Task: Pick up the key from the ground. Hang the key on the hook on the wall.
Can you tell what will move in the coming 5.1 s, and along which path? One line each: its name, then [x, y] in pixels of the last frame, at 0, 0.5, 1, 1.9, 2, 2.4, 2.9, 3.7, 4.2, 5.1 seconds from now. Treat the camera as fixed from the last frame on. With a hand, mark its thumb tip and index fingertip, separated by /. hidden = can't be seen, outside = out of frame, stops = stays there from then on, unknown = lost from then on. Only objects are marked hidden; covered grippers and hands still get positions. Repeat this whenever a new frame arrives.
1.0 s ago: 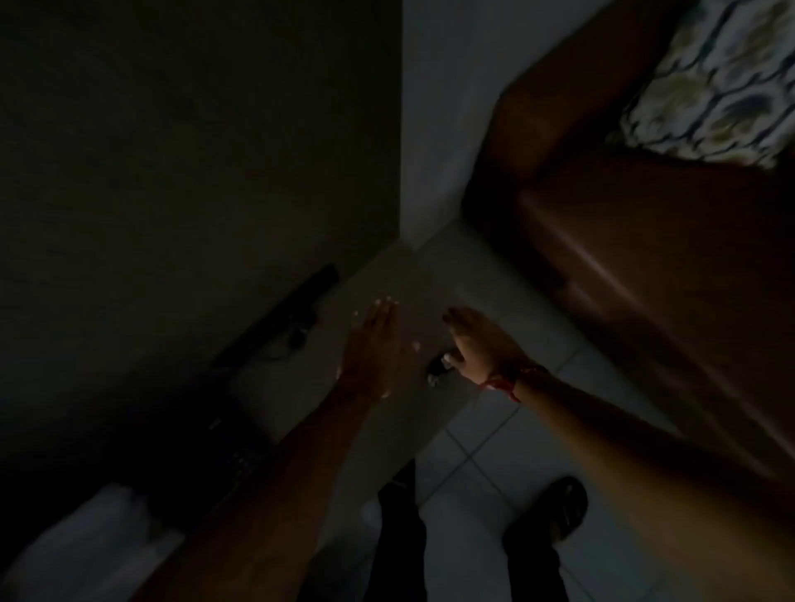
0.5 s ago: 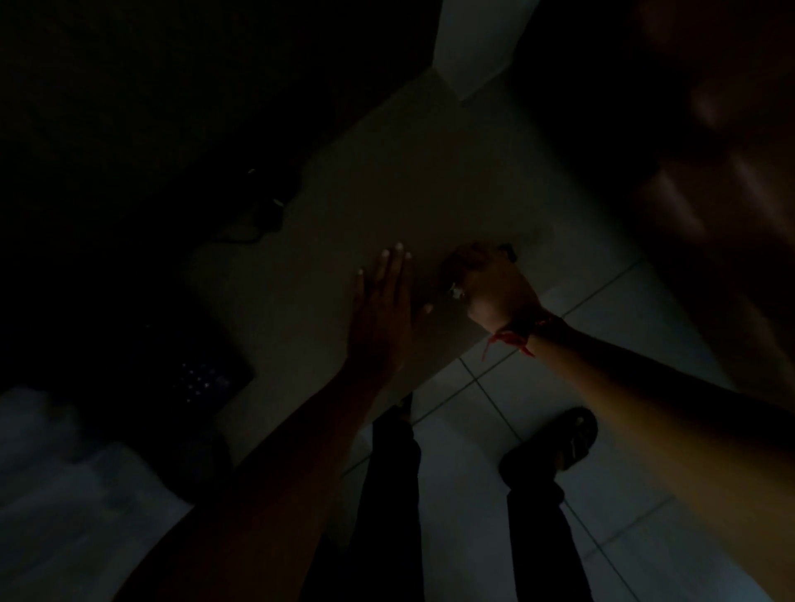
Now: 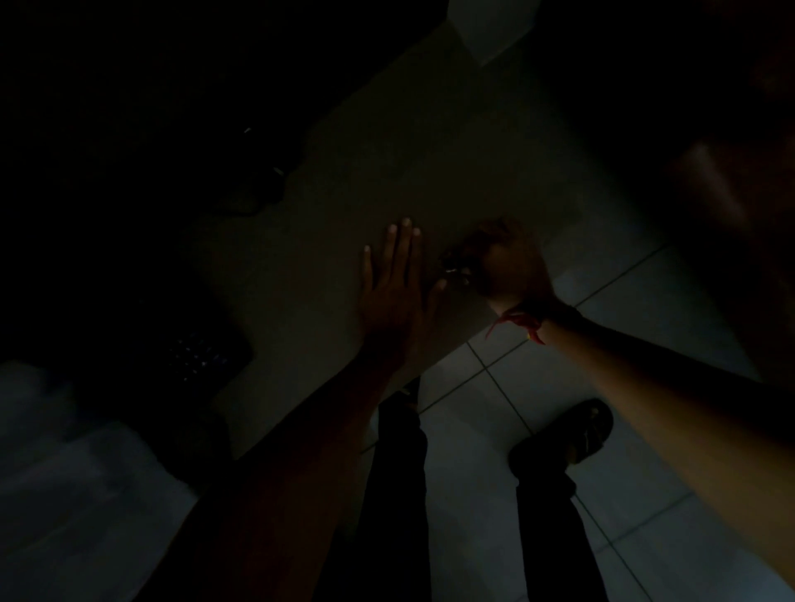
keys with black key tag: [460, 268] [720, 65] hidden hidden hidden hidden hidden hidden hidden hidden
left hand: [440, 280]/[407, 236] [533, 126]/[500, 29] unknown
right hand: [462, 265]/[457, 259] [693, 69]/[704, 61] unknown

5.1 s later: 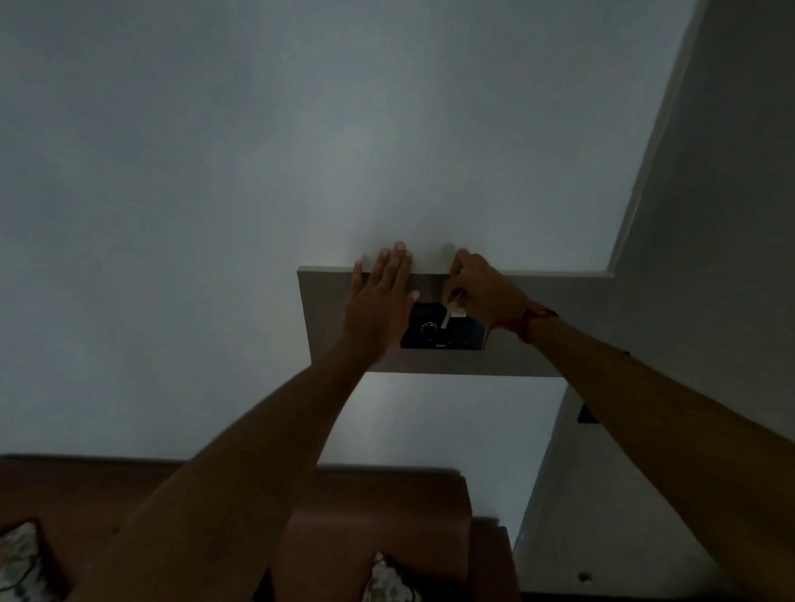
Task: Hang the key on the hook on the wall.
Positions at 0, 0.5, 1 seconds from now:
right hand: [460, 302]/[454, 306] [475, 302]/[454, 287] [471, 298]/[461, 292]

